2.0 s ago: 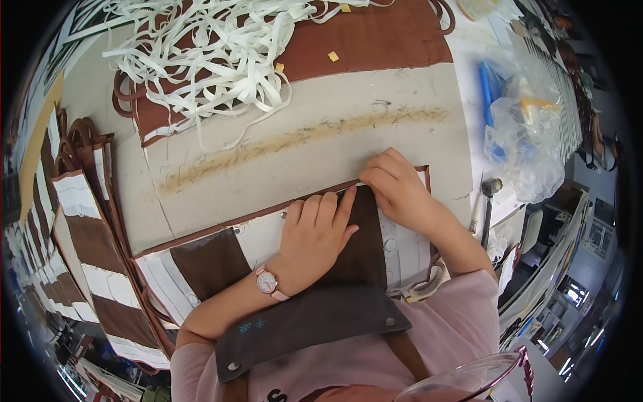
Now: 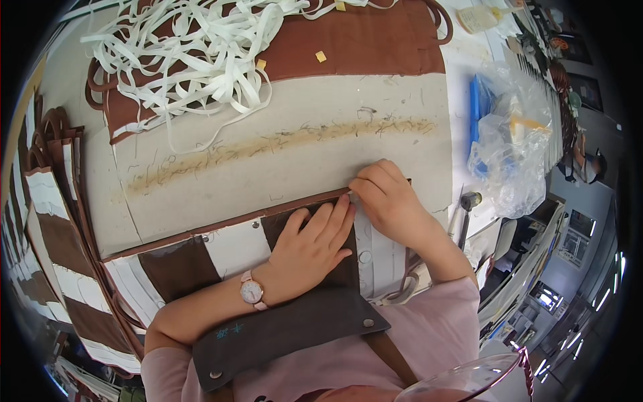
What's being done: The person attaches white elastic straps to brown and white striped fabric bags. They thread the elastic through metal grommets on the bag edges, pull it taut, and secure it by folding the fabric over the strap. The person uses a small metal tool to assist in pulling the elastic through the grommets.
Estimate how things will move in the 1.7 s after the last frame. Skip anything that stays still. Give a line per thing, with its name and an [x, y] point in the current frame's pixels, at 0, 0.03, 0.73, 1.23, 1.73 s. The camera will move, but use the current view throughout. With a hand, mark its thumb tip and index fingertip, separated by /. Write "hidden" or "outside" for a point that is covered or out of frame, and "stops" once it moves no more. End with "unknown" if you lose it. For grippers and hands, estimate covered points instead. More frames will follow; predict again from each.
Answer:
left hand: [341, 254]/[349, 210] [342, 254]/[349, 210] [334, 231]/[339, 195] [340, 238]/[349, 194] [352, 234]/[362, 195]
right hand: [366, 198]/[355, 183] [365, 198]/[354, 183] [365, 209]/[356, 195] [383, 190]/[376, 179] [379, 196]/[373, 182]

